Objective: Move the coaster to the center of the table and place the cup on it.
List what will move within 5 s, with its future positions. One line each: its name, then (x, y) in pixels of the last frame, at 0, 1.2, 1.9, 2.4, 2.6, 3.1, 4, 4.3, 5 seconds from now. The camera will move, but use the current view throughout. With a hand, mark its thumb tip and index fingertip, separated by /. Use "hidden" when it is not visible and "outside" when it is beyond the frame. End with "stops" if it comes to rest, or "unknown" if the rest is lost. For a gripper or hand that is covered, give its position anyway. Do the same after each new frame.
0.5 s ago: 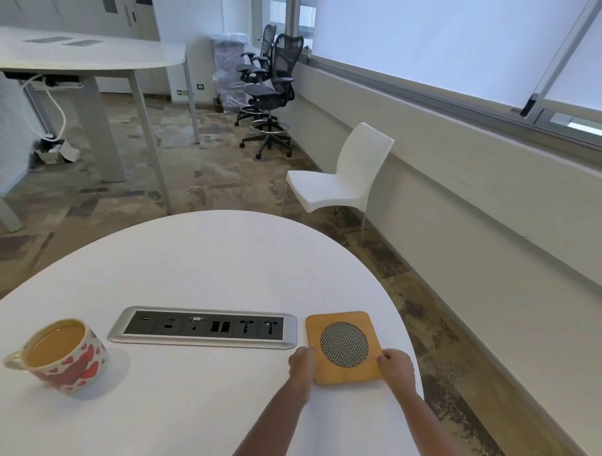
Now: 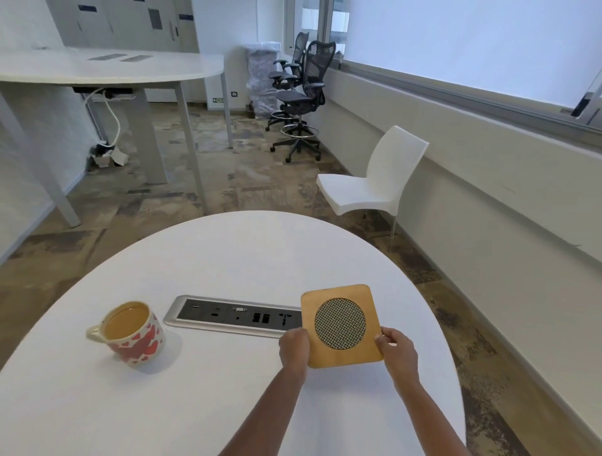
square wooden coaster with mesh center: (340, 325) (202, 392) (208, 396) stops
cup with red heart pattern: (133, 334) (133, 334) (133, 334) (133, 334) (133, 334) (130, 333) (167, 345) (189, 367) (197, 376)
left hand: (303, 339)/(309, 342) (159, 391)/(164, 380) (167, 390)/(170, 375) (72, 357)/(83, 358) (74, 338)/(80, 327) (84, 339)/(100, 330) (123, 342)/(134, 338) (145, 367)/(156, 363) (154, 379)/(162, 371)
right hand: (378, 337)/(376, 330) (226, 429)/(229, 425) (232, 420)/(237, 416) (125, 365)/(170, 318) (98, 357)/(151, 300) (104, 344)/(145, 302) (137, 354)/(181, 310) (162, 381)/(200, 332) (171, 390)/(208, 338)

